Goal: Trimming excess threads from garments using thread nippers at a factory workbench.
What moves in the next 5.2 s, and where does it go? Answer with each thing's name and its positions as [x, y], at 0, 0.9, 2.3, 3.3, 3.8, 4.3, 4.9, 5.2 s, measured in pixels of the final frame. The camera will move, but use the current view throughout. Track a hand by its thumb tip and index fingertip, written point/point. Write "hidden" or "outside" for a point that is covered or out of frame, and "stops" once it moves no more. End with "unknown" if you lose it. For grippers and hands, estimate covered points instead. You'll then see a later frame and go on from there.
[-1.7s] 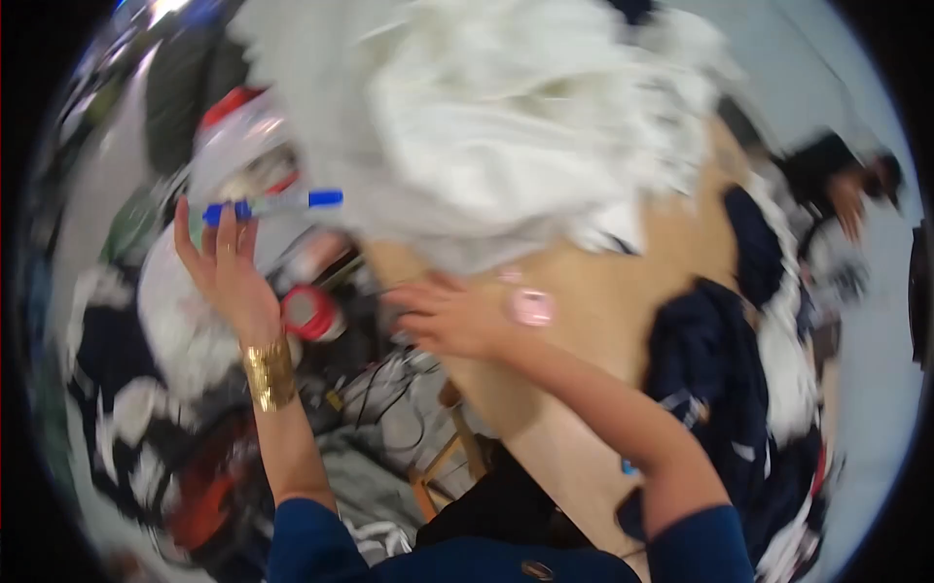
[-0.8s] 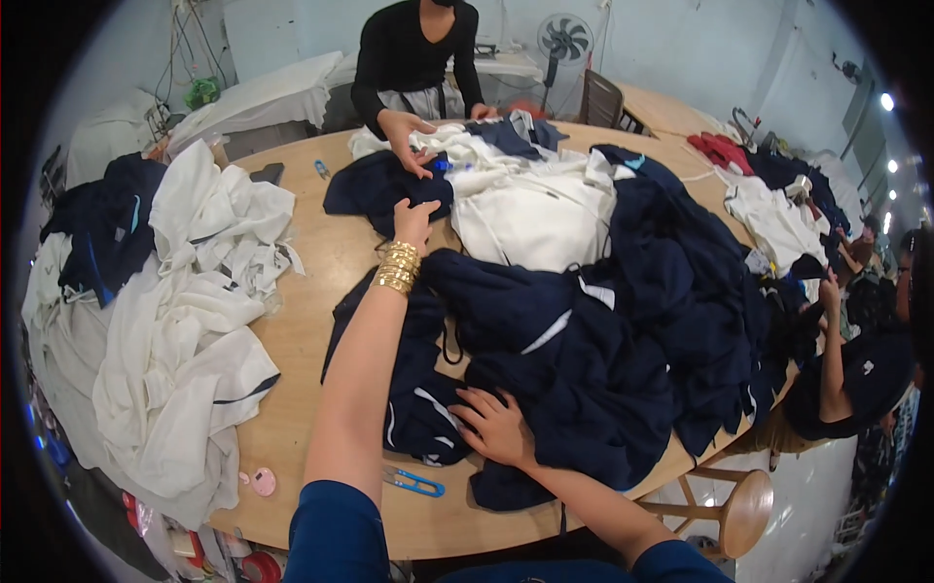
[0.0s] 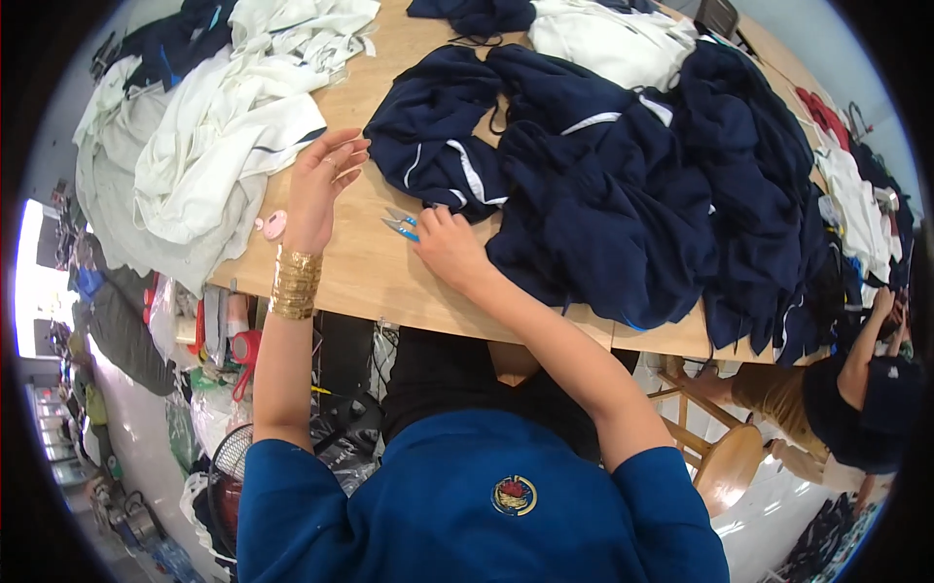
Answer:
blue thread nippers: [406, 226] [717, 366] [767, 345] [760, 346] [714, 292] [780, 331] [779, 332] [756, 292]
navy sweatpants: [598, 233] [593, 225] [632, 260] [632, 264] [641, 238] [645, 250] [647, 248] [639, 225]
left hand: [343, 147]/[355, 132] [554, 162]/[577, 151] [585, 267]/[568, 260] [569, 256]/[570, 253] [697, 276]/[684, 278] [583, 197]/[570, 207] [581, 211]/[571, 218] [675, 312]/[698, 269]
right hand: [416, 248]/[421, 225] [713, 346]/[703, 335] [740, 338]/[741, 340] [729, 338]/[726, 337] [693, 312]/[707, 285] [749, 322]/[749, 317] [748, 322]/[745, 317] [724, 286]/[716, 283]

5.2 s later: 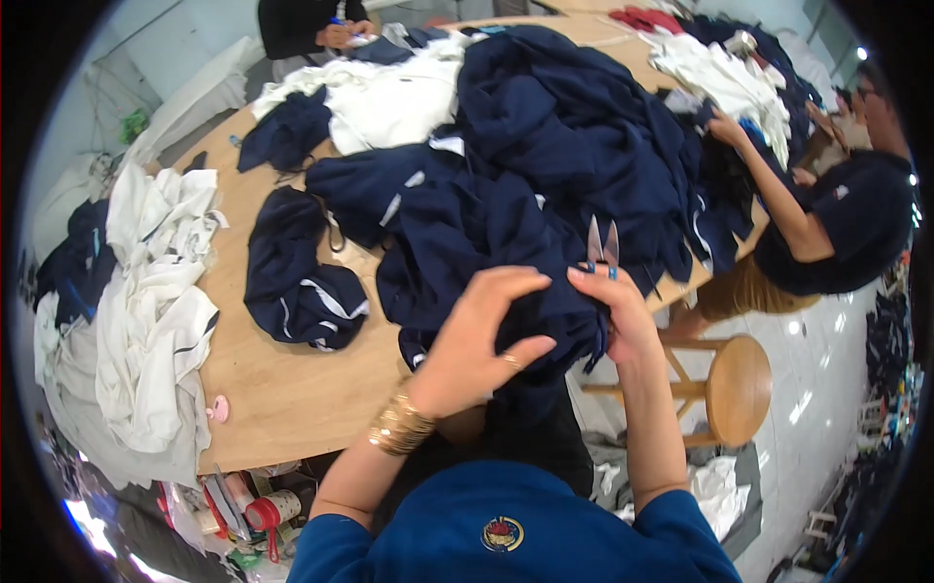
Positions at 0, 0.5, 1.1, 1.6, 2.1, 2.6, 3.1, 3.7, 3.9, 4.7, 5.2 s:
blue thread nippers: [601, 259] [580, 304] [584, 318] [578, 329] [594, 308] [570, 335] [558, 325] [566, 317] [574, 333] [559, 347] [554, 343]
navy sweatpants: [482, 262] [466, 267] [485, 272] [482, 280] [483, 279] [487, 279] stops
left hand: [532, 330]/[528, 280] [518, 319]/[503, 311] [519, 346]/[509, 331] [518, 358]/[514, 338] [516, 357]/[509, 334] [512, 358]/[508, 337] [522, 336]/[524, 315] [522, 331]/[517, 331] [519, 329]/[514, 332] stops
right hand: [574, 272]/[566, 274] [551, 304]/[556, 290] [553, 321]/[553, 301] [538, 337]/[540, 315] [557, 314]/[561, 314] [543, 336]/[549, 324] [543, 327]/[549, 315] [553, 333]/[559, 314] [561, 346]/[576, 328] [552, 360]/[567, 346] [543, 352]/[568, 344]

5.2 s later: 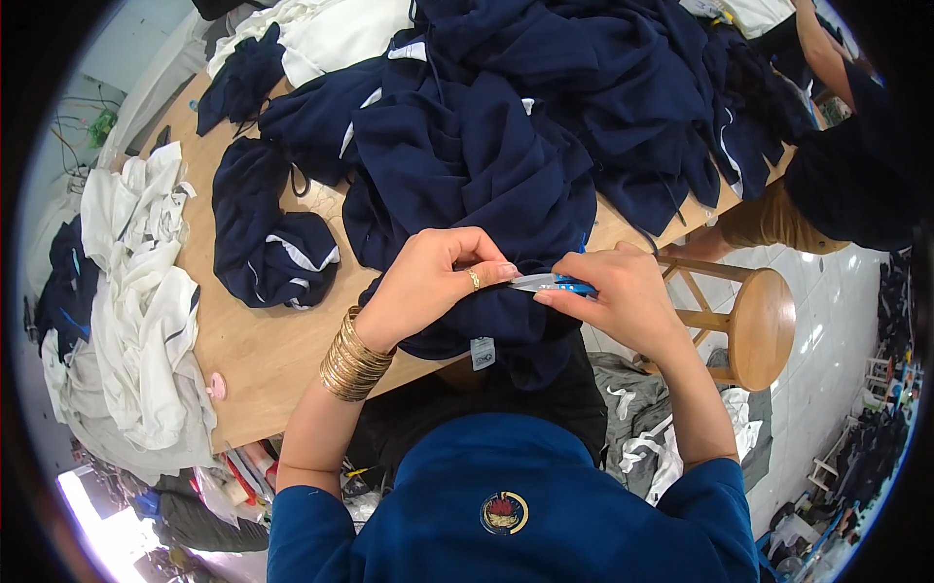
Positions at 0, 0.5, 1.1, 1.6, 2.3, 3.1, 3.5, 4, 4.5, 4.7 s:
blue thread nippers: [556, 284] [577, 276] [582, 279] [558, 291] [557, 291] [682, 230] [680, 238] [593, 256] [591, 274] [588, 274]
navy sweatpants: [474, 204] [476, 211] [471, 209] [474, 209] [462, 208] [485, 222] [479, 224] [472, 227] [469, 243] [461, 236]
left hand: [506, 270]/[498, 275] [362, 218]/[348, 219] [510, 290]/[498, 279] [507, 283]/[500, 284] [473, 271]/[469, 274] [398, 271]/[389, 246] [403, 282]/[397, 268] [403, 278]/[407, 249] [467, 332]/[473, 238] [499, 351]/[503, 297]
right hand: [543, 298]/[575, 284] [565, 294]/[581, 275] [557, 302]/[558, 265] [546, 305]/[559, 281] [556, 313]/[565, 282] [675, 237]/[678, 218] [647, 230]/[644, 211] [547, 271]/[550, 252] [546, 297]/[544, 284] [543, 304]/[542, 294]

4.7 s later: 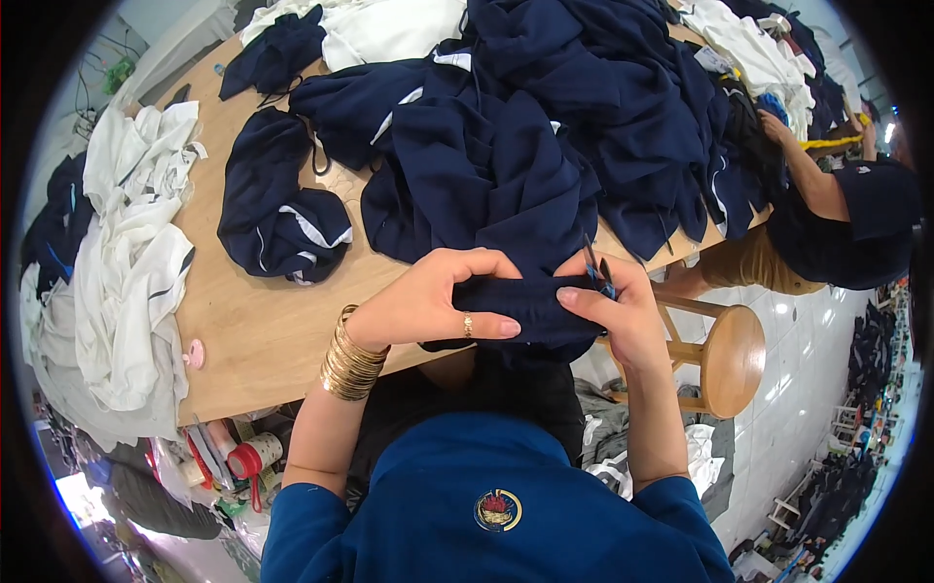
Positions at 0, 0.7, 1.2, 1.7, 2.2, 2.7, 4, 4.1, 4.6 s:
blue thread nippers: [598, 273] [624, 261] [596, 275] [498, 421] [500, 420] [474, 404] [454, 302] [424, 287] [446, 299]
navy sweatpants: [493, 226] [493, 236] [481, 233] [456, 234] [443, 232] [508, 220] [531, 215] [550, 199] [516, 207]
left hand: [515, 333]/[520, 287] [487, 335]/[504, 303] [488, 325]/[484, 298] [433, 290]/[424, 278] [438, 299]/[438, 282] [421, 317]/[440, 290] [350, 302]/[346, 279] [264, 264]/[251, 246] [345, 291]/[351, 265]
right hand: [557, 295]/[556, 287] [573, 293]/[566, 280] [533, 301]/[531, 283] [483, 380]/[471, 371] [479, 377]/[473, 368] [467, 380]/[464, 359] [459, 309]/[462, 278] [443, 280]/[449, 241] [453, 303]/[453, 274]

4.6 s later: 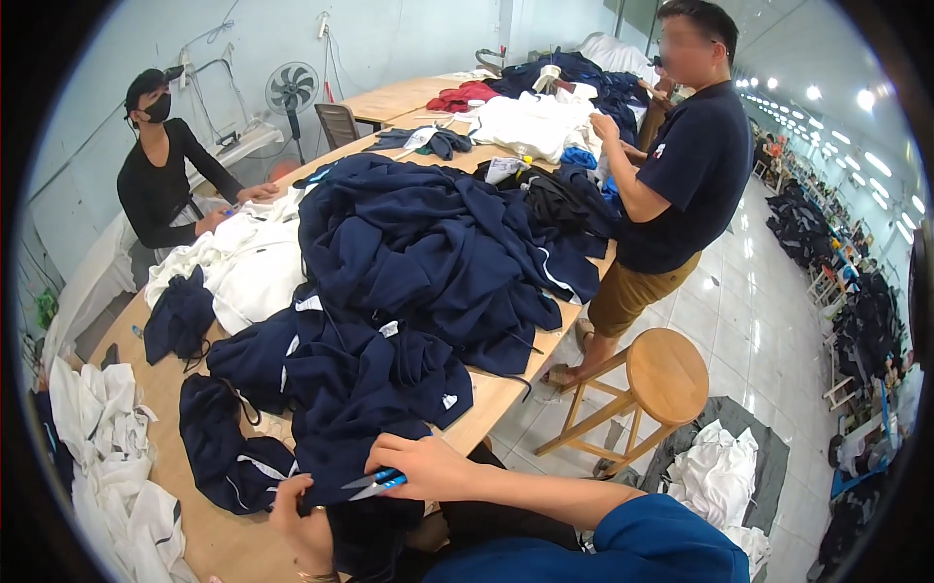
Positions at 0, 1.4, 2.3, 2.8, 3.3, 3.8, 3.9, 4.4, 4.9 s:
blue thread nippers: [376, 482] [500, 370] [481, 377] stops
navy sweatpants: [376, 408] [358, 426] [370, 430] [369, 424] [349, 462] [346, 448] stops
round pink earbud case: outside outside outside outside outside outside outside [225, 566] [239, 572]
small pink earbud: outside outside outside outside outside outside [216, 582] [203, 563] [225, 570]
left hand: [310, 502]/[304, 483] [322, 516]/[316, 500] [379, 490]/[368, 472] [359, 503]/[348, 495] outside outside outside [236, 570]/[211, 564] [240, 568]/[234, 572]
right hand: [386, 483]/[373, 464] [503, 385]/[507, 356] [411, 481]/[391, 465] [397, 474]/[376, 459] [304, 513]/[286, 512] outside/[213, 582] [216, 580]/[213, 578] [205, 562]/[201, 556] [226, 565]/[224, 561]

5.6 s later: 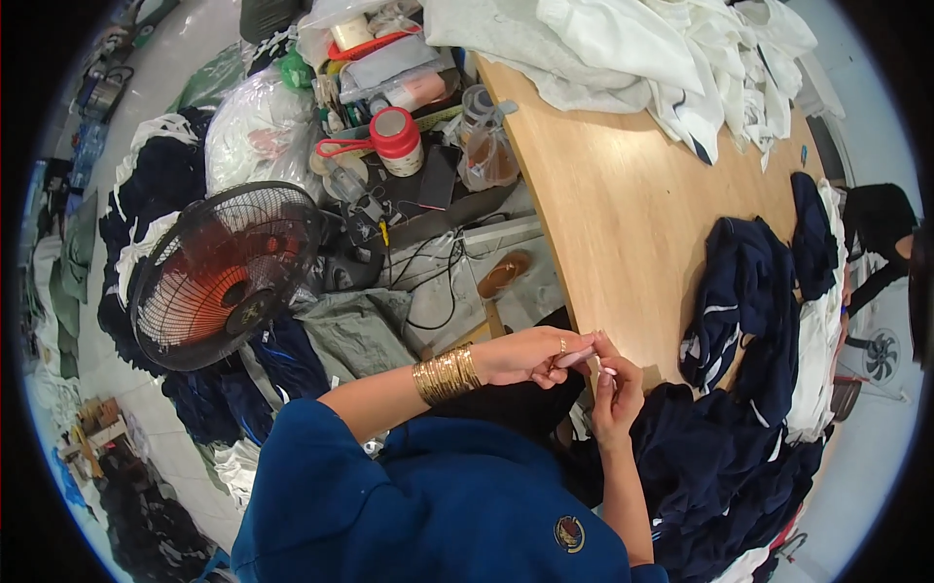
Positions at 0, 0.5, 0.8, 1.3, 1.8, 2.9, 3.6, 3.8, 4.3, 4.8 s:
round pink earbud case: [574, 356] [575, 362] [585, 359] [602, 352] [584, 339] hidden [495, 557] [496, 555] hidden hidden
small pink earbud: [609, 372] [610, 388] [631, 380] [619, 367] [608, 354] hidden hidden hidden hidden hidden
left hand: [586, 333]/[593, 360] [584, 332]/[596, 360] [593, 326]/[604, 350] [621, 331]/[616, 331] [588, 364]/[602, 313] [502, 539]/[506, 530] [495, 552]/[491, 544] [498, 543]/[499, 526] [515, 573]/[512, 562] [556, 475]/[555, 474]
right hand: [602, 368]/[604, 357] [605, 383]/[608, 373] [615, 378]/[619, 366] [613, 366]/[616, 346] [611, 363]/[615, 339] [515, 566]/[510, 559] [501, 538]/[491, 527] [502, 540]/[490, 529] [490, 534]/[494, 534] [542, 562]/[547, 546]

